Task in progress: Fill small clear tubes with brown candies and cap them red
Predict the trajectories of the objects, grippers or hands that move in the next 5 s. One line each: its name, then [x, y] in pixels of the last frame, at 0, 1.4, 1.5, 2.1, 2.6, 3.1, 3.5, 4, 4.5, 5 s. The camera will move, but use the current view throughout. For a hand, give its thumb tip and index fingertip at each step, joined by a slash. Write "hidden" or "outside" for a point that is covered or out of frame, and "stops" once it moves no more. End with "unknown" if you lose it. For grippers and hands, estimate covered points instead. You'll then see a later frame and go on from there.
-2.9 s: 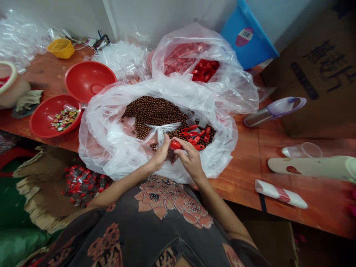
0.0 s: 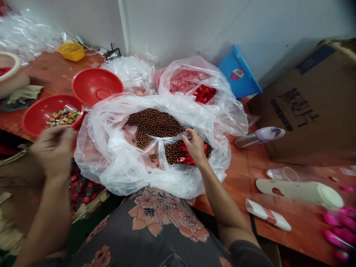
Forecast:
small clear tube: [187, 134] [175, 126] [173, 128] [167, 139] [176, 152] [178, 154] [178, 157] [176, 159] [179, 158] [171, 164]
red plastic cap: hidden [193, 145] [191, 145] [188, 147] [194, 146] [193, 147] [196, 148] [180, 154] [184, 153] [174, 155]
right hand: [183, 136]/[184, 130] [196, 148]/[191, 145] [195, 149]/[189, 145] [188, 149]/[187, 149] [193, 145]/[198, 144] [195, 150]/[194, 146] [194, 153]/[191, 145] [183, 159]/[177, 148] [178, 163]/[180, 148] [170, 167]/[172, 151]

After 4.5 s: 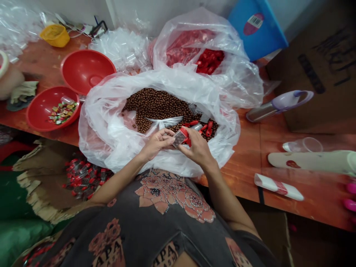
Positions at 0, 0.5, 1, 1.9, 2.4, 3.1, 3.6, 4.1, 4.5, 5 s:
small clear tube: [179, 139] [171, 145] [166, 142] [169, 147] [167, 144] [170, 147] [170, 154] [168, 148] [166, 143] [166, 143]
red plastic cap: [184, 133] [174, 136] [171, 133] [171, 140] [171, 137] [171, 139] [173, 148] [173, 145] [173, 142] [173, 142]
small clear tube: [196, 128] [196, 128] [196, 128] [196, 128] [196, 128] [196, 128] [196, 128] [196, 126] [160, 111] [178, 107]
red plastic cap: hidden hidden hidden hidden hidden hidden hidden [204, 135] [191, 123] [187, 126]
left hand: [175, 139]/[174, 136] [167, 124]/[179, 129] [162, 124]/[174, 130] [169, 131]/[180, 137] [163, 122]/[178, 128] [172, 131]/[179, 138] [188, 130]/[190, 131] [196, 128]/[197, 124] [161, 112]/[160, 109] [181, 112]/[178, 108]
right hand: [178, 144]/[179, 128] [170, 148]/[171, 132] [170, 145]/[171, 127] [173, 135]/[172, 135] [184, 137]/[182, 137] [166, 153]/[170, 132] [169, 164]/[172, 144] [203, 136]/[199, 131] [193, 128]/[189, 125] [189, 127]/[184, 123]

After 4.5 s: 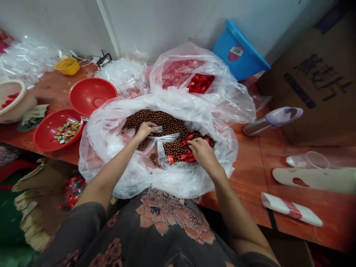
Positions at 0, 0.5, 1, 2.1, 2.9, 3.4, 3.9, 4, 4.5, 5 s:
small clear tube: [157, 129] [175, 125] [169, 134] [172, 156] [171, 159] [171, 169] [167, 168] [167, 169] [164, 169] [162, 172]
red plastic cap: [188, 140] [185, 143] [193, 140] [184, 146] [172, 152] [168, 159] [166, 158] [165, 158] [165, 158] [162, 164]
left hand: [159, 129]/[157, 127] [177, 129]/[175, 126] [170, 137]/[169, 135] [174, 162]/[174, 154] [176, 166]/[175, 158] [163, 147]/[175, 157] [154, 147]/[176, 153] [154, 147]/[176, 153] [161, 148]/[174, 156] [164, 159]/[168, 164]
right hand: [190, 145]/[186, 142] [187, 143]/[182, 139] [189, 139]/[192, 134] [186, 150]/[188, 143] [170, 168]/[174, 150] [166, 176]/[168, 159] [166, 175]/[167, 158] [166, 175]/[166, 159] [168, 177]/[162, 158] [162, 179]/[163, 159]

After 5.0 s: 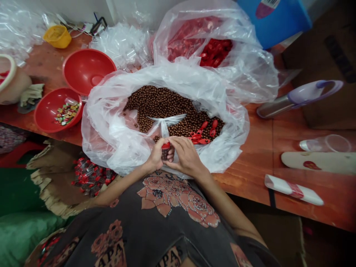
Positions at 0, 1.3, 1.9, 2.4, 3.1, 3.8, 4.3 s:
small clear tube: [166, 154] [160, 144] [160, 144] [160, 144] [160, 144] hidden hidden
small clear tube: hidden [184, 112] [175, 107] [183, 105] [170, 123] [172, 137] [174, 140]
red plastic cap: hidden hidden hidden hidden [191, 140] [180, 131] [180, 135]
left hand: [168, 140]/[173, 145] [188, 113]/[188, 111] [179, 107]/[176, 105] [184, 108]/[184, 102] [172, 128]/[170, 119] [177, 141]/[178, 132] [176, 142]/[178, 133]
right hand: [166, 159]/[167, 140] [187, 113]/[184, 109] [204, 126]/[198, 122] [196, 131]/[194, 126] [191, 135]/[188, 134] [184, 136]/[179, 125] [183, 141]/[178, 130]

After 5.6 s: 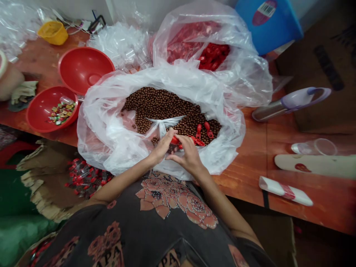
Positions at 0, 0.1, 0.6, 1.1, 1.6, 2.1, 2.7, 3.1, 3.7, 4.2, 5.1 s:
small clear tube: hidden hidden hidden hidden [159, 116] [178, 105] [176, 119] [179, 137] [177, 142] [179, 146] [175, 152]
red plastic cap: hidden hidden hidden hidden [199, 130] [199, 127] [196, 125] [190, 128] [190, 138] [190, 142] [184, 145]
left hand: [171, 128]/[180, 132] [173, 131]/[179, 132] [182, 127]/[183, 129] unknown
right hand: [168, 154]/[172, 135] [166, 156]/[171, 135] [165, 159]/[170, 141] [191, 141]/[187, 132] [204, 124]/[198, 119] [197, 124]/[197, 122] [196, 131]/[195, 121] [189, 134]/[189, 123] [184, 139]/[185, 136] [185, 145]/[183, 135] [183, 148]/[185, 138]

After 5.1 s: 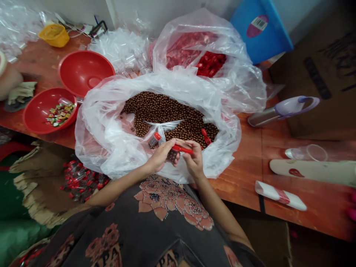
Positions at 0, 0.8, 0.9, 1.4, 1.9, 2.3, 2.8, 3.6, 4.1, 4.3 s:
small clear tube: [173, 156] [168, 157] [167, 157] [164, 154] [162, 151] [162, 151] [162, 151] hidden hidden hidden
red plastic cap: [182, 149] [170, 149] [171, 149] [171, 149] [171, 149] [171, 149] [171, 149] hidden hidden hidden
small clear tube: hidden hidden hidden hidden [165, 116] [178, 110] [177, 112] [177, 139] [176, 143] [173, 148]
red plastic cap: [206, 136] [206, 136] [206, 136] [206, 136] [203, 130] [202, 131] [199, 131] [187, 133] [182, 136] [177, 139]
left hand: [175, 138]/[183, 145] [169, 140]/[174, 139] [173, 138]/[176, 136] [210, 120]/[208, 118] [164, 117]/[165, 116] [181, 114]/[178, 112] [179, 118]/[179, 112] [177, 144]/[180, 137] [179, 145]/[179, 139] [174, 131]/[180, 137]
right hand: [181, 153]/[183, 142] [164, 162]/[170, 142] [163, 163]/[169, 143] [200, 141]/[193, 135] [204, 132]/[201, 130] [200, 134]/[198, 130] [198, 135]/[198, 126] [193, 132]/[194, 131] [175, 149]/[179, 132] [170, 153]/[175, 135]

